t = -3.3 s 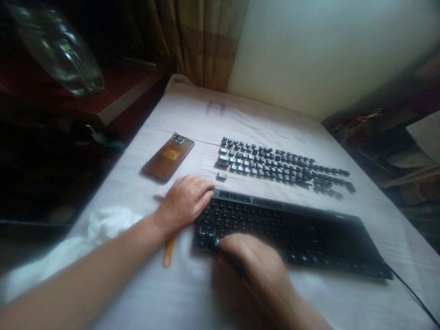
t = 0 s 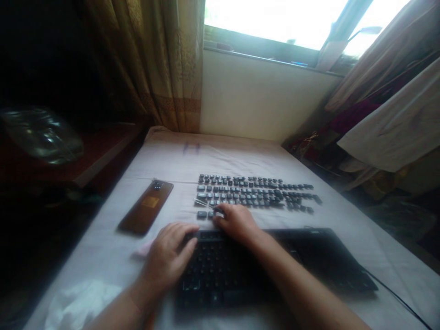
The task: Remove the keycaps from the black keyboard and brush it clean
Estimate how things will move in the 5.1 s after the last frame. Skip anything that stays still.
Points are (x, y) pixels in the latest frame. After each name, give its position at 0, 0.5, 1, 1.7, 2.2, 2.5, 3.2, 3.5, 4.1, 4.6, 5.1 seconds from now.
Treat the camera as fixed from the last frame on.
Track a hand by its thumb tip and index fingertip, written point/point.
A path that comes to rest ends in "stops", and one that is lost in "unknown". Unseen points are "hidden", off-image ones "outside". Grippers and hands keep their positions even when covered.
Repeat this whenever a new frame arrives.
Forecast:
small black keycap: (215, 299) (215, 299) (215, 299) (215, 299) (215, 299) (216, 298) (219, 286) (224, 271) (212, 254) (214, 252) (223, 213)
wire keycap puller with black handle: (221, 213) (270, 214) (255, 281) (242, 295) (232, 317) (233, 313) (254, 282) (253, 278) (251, 256) (233, 248) (232, 212)
left hand: (192, 238)/(197, 230) (196, 239)/(200, 230) (198, 241)/(201, 232) (197, 240)/(201, 232) (195, 240)/(202, 232) (196, 240)/(201, 232) (196, 241)/(202, 231) (220, 290)/(219, 264) (207, 257)/(211, 250) (209, 257)/(210, 249) (199, 242)/(202, 233)
right hand: (216, 217)/(214, 211) (260, 206)/(247, 230) (234, 283)/(232, 283) (227, 298)/(225, 294) (217, 307)/(223, 317) (220, 307)/(220, 309) (234, 283)/(232, 286) (235, 273)/(233, 275) (241, 257)/(230, 258) (219, 257)/(211, 254) (228, 217)/(226, 215)

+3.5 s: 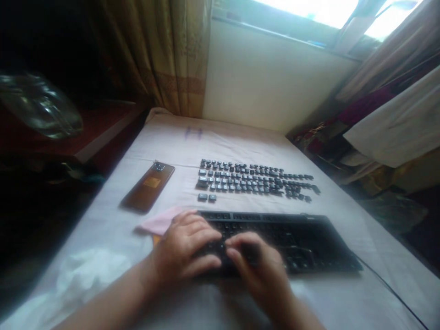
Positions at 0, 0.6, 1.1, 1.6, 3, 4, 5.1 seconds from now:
small black keycap: (223, 246) (212, 230) (214, 229) (223, 196) stops
wire keycap puller with black handle: (250, 251) (250, 233) (233, 226) (233, 196) (281, 231) (263, 270) (261, 273)
left hand: (219, 260)/(219, 239) (208, 232)/(212, 227) (209, 232)/(210, 225) (200, 219)/(204, 211) (202, 224)/(206, 214) stops
right hand: (234, 247)/(232, 248) (240, 234)/(229, 234) (219, 233)/(211, 230) (228, 200)/(226, 198) (259, 230)/(256, 235) (249, 271)/(248, 270) (249, 268)/(250, 269)

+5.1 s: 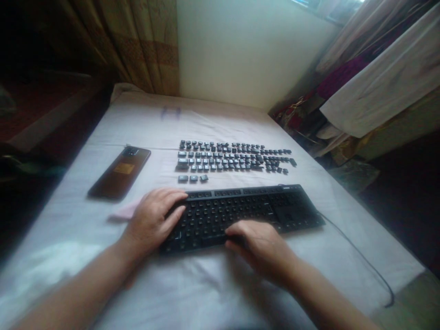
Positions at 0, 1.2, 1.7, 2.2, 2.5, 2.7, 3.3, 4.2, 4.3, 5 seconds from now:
long black spacebar keycap: (220, 240) (219, 229) (218, 231) (226, 220) (223, 221) (222, 217) (227, 217) (228, 216) (227, 216) (228, 223)
wire keycap puller with black handle: (239, 241) (244, 209) (242, 211) (259, 215) (256, 222) (256, 221) (264, 209) (266, 209) (265, 209) (262, 215)
left hand: (183, 206)/(186, 197) (206, 228)/(212, 221) (203, 225)/(210, 223) (200, 225)/(202, 216) (202, 221)/(198, 216) (199, 218)/(196, 214) (201, 223)/(201, 214) (200, 222)/(203, 218) (199, 223)/(203, 219) (202, 238)/(210, 227)
right hand: (228, 239)/(229, 239) (224, 219)/(226, 221) (226, 219)/(226, 222) (249, 221)/(244, 216) (243, 224)/(239, 215) (244, 222)/(237, 218) (250, 207)/(238, 215) (254, 210)/(238, 212) (252, 211)/(238, 213) (244, 219)/(238, 221)

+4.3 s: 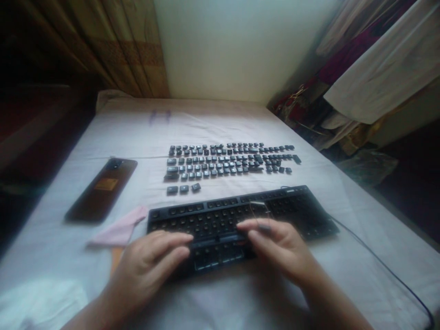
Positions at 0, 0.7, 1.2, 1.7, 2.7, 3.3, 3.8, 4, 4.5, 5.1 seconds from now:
long black spacebar keycap: (217, 240) (220, 249) (219, 250) (220, 253) (221, 251) stops
wire keycap puller with black handle: (264, 226) (261, 233) (258, 236) (258, 239) (255, 241) (258, 228) (261, 234) stops
left hand: (185, 249)/(191, 242) (190, 268)/(199, 252) (195, 269)/(206, 261) (195, 266)/(209, 259) (193, 264)/(206, 261) (189, 260)/(195, 245) (185, 252)/(194, 242) (186, 254)/(195, 246) (186, 255)/(195, 240) (185, 257)/(194, 240)
right hand: (248, 231)/(233, 229) (239, 239)/(234, 241) (242, 240)/(232, 242) (239, 242)/(230, 246) (239, 242)/(228, 240) (242, 236)/(234, 230) (245, 237)/(235, 236) (244, 240)/(236, 245) stops

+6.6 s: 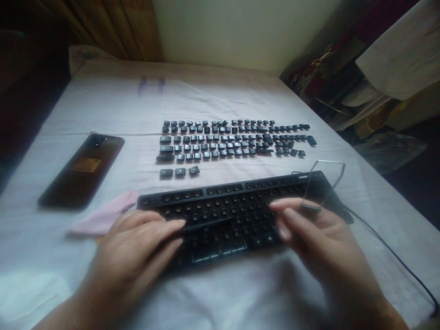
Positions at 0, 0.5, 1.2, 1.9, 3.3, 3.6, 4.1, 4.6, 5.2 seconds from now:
long black spacebar keycap: (204, 226) (208, 230) (212, 239) (220, 168) stops
wire keycap puller with black handle: (310, 206) (300, 207) (267, 232) (252, 164) (303, 216) (299, 226) (284, 236) (289, 245) (294, 249)
left hand: (172, 240)/(180, 226) (177, 244)/(186, 229) (166, 243)/(181, 229) (164, 231)/(176, 215) (170, 232)/(180, 210) (171, 231)/(180, 212) stops
right hand: (278, 207)/(266, 209) (270, 205)/(260, 214) (243, 238)/(233, 232) (242, 167)/(235, 162) (280, 219)/(278, 223) (280, 230)/(272, 233) (263, 236)/(263, 236) (267, 242)/(265, 238) (270, 246)/(268, 241)

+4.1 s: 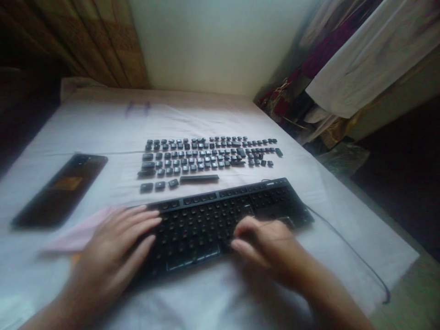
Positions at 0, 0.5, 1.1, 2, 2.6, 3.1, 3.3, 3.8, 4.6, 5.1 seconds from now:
small black keycap: (226, 246) (226, 246) (226, 246) (224, 245) (210, 249) (208, 244) (206, 245) (232, 186) (224, 177) (224, 177)
wire keycap puller with black handle: (250, 238) (252, 245) (254, 247) (258, 243) (244, 245) (246, 256) (247, 259) (266, 197) (256, 176) (325, 169)
left hand: (149, 241)/(159, 223) (150, 242)/(159, 223) (150, 242)/(159, 223) (177, 260)/(187, 243) (201, 252)/(204, 246) (196, 250)/(201, 240) (194, 251)/(200, 241) (195, 254)/(197, 234) (197, 253)/(200, 217) (176, 259)/(187, 204)
right hand: (232, 240)/(233, 240) (234, 244)/(233, 241) (235, 248)/(234, 243) (235, 241)/(234, 239) (220, 245)/(221, 241) (216, 250)/(212, 233) (212, 252)/(206, 240) (237, 189)/(230, 186) (239, 174)/(235, 171) (300, 164)/(302, 165)

